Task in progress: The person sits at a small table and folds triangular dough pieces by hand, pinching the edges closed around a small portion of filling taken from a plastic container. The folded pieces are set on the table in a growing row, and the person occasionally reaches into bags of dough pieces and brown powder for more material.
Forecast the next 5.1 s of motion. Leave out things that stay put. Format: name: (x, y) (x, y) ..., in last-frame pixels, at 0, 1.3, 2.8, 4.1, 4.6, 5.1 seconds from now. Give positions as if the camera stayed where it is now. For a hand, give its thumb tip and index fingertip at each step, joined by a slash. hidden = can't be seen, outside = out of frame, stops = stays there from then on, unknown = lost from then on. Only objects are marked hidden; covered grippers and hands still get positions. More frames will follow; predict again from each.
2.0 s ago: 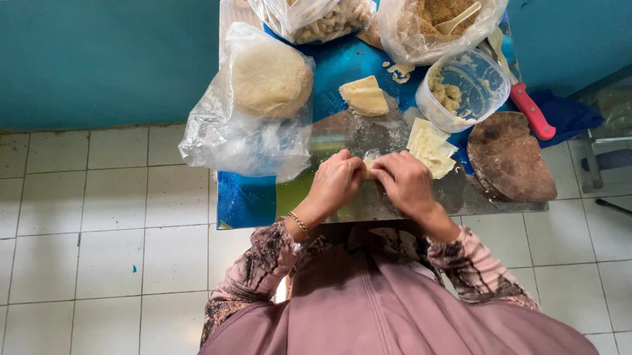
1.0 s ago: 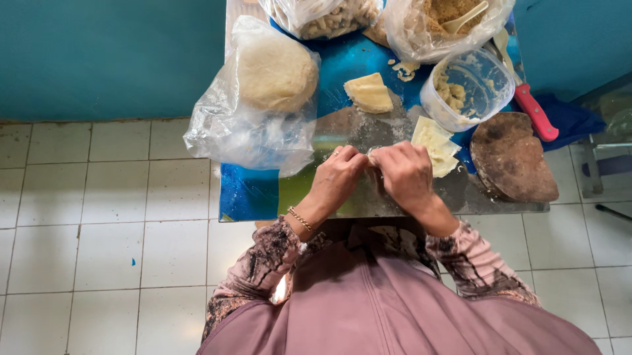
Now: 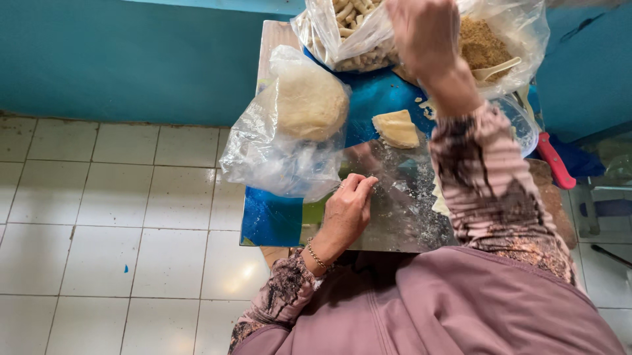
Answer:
triangular dough wrapper: hidden (403, 157) (391, 185) stops
triangular dough wrapper: hidden hidden (388, 222) (397, 233) (401, 241) (409, 221)
left hand: (371, 192)/(374, 180) (401, 173)/(408, 169) (383, 235)/(390, 237) (399, 253)/(400, 241) (399, 254)/(402, 241) (368, 246)/(377, 236)

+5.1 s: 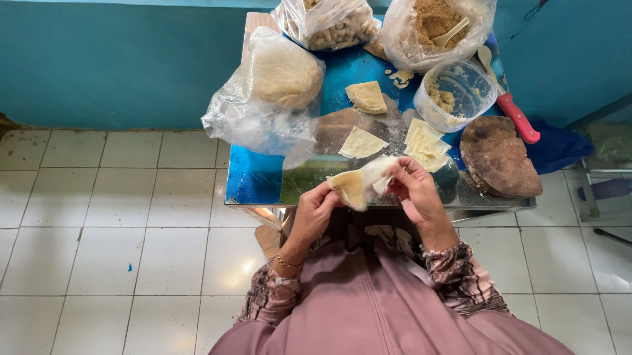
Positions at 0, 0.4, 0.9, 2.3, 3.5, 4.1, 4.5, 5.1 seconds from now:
triangular dough wrapper: (379, 174) (356, 155) (362, 154) stops
triangular dough wrapper: (349, 187) (327, 180) (344, 182) (359, 164) (366, 169) stops
triangular dough wrapper: hidden hidden hidden (321, 188) (389, 184) (364, 187) (371, 183) (371, 183)
triangular dough wrapper: hidden hidden hidden hidden (322, 196) (339, 195) (379, 203) (371, 197)
left hand: (337, 190)/(346, 183) (316, 185)/(324, 177) (337, 187)/(340, 178) (313, 182)/(310, 178) (315, 187)/(313, 184) (332, 190)/(330, 187) (371, 213)/(365, 204) (360, 196)/(357, 191)
right hand: (397, 168)/(394, 165) (364, 156)/(365, 150) (356, 179)/(360, 168) (370, 166)/(371, 161) (402, 175)/(393, 169) (369, 197)/(370, 181) (390, 205)/(387, 198) (373, 186)/(376, 178)

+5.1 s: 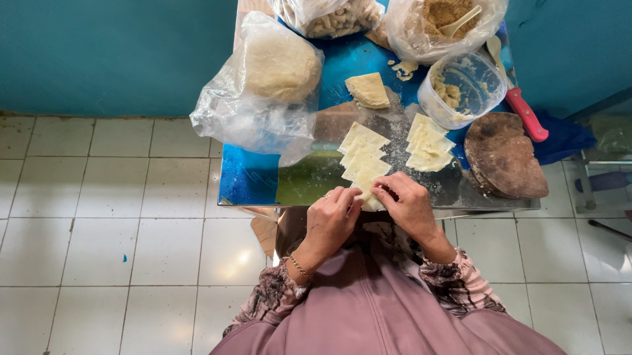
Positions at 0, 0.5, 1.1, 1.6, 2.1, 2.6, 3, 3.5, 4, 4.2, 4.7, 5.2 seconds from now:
left hand: (360, 200)/(357, 195) (360, 195)/(357, 193) (356, 195)/(357, 191) (361, 196)/(361, 193) (447, 94)/(428, 73) (442, 92)/(427, 80) (391, 103)/(388, 95) (358, 208)/(358, 201) (359, 204)/(357, 197) stops
right hand: (374, 189)/(377, 181) (375, 183)/(379, 177) (406, 169)/(413, 150) (453, 123)/(456, 115) (449, 124)/(451, 116) (452, 129)/(466, 112) (440, 158)/(418, 144) (383, 219)/(362, 183) (376, 188)/(355, 157) (371, 171)/(356, 142) (380, 206)/(358, 171) (367, 153)/(354, 133)

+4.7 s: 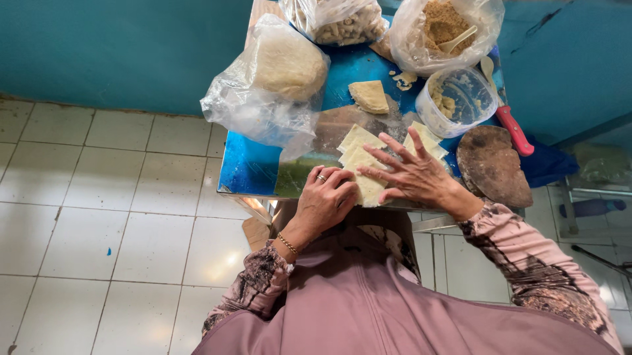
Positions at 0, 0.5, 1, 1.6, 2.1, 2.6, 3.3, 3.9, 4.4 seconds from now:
left hand: (353, 196)/(352, 189) (352, 196)/(352, 189) (353, 192)/(353, 188) (354, 195)/(354, 188) (365, 180)/(367, 174) (406, 174)/(413, 167) (346, 171)/(350, 158) stops
right hand: (375, 203)/(356, 167) (366, 150)/(354, 132) (455, 134)/(458, 128) (436, 163)/(425, 153) (430, 157)/(433, 154) (445, 144)/(450, 142) (380, 156)/(359, 139) (378, 126)/(357, 111) (377, 122)/(355, 108)

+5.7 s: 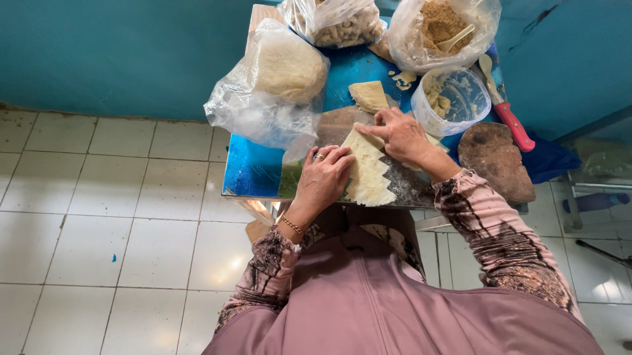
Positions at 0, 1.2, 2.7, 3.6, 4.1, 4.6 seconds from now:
small cream plastic scoop spoon: (455, 39) hidden (384, 183) (431, 89) (457, 37) (457, 37)
left hand: (349, 170)/(352, 158) (348, 163)/(351, 154) (368, 208)/(372, 190) (348, 196)/(343, 187) (357, 195)/(354, 194) (365, 199)/(364, 194)
right hand: (382, 136)/(356, 129) (454, 32)/(460, 26) (396, 186)/(393, 177) (451, 35)/(454, 30) (390, 196)/(396, 192) (377, 204)/(382, 188)

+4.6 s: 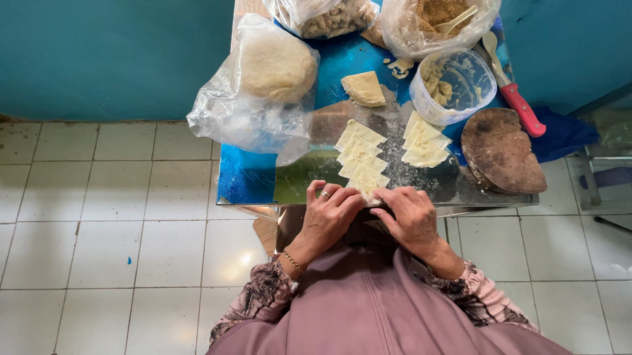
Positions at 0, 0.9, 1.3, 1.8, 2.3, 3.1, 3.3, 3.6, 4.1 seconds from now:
triangular dough wrapper: (372, 200) (366, 184) (366, 181) (364, 177) (363, 167) hidden hidden hidden hidden
small cream plastic scoop spoon: (455, 20) (455, 20) (455, 20) (455, 20) (455, 20) (446, 25) (444, 26) (454, 6) (467, 12)
left hand: (360, 204)/(359, 199) (358, 189)/(358, 187) (358, 180)/(354, 176) (355, 176)/(350, 175) (356, 169)/(352, 166) (356, 156)/(354, 154) (359, 146)/(357, 138) (346, 106)/(346, 101) outside
right hand: (373, 208)/(377, 192) (368, 187)/(370, 182) (369, 187)/(369, 180) (367, 184)/(371, 174) (370, 172)/(367, 163) (451, 25)/(459, 23) (449, 18)/(452, 20) outside/(474, 2) (486, 11)/(485, 11)

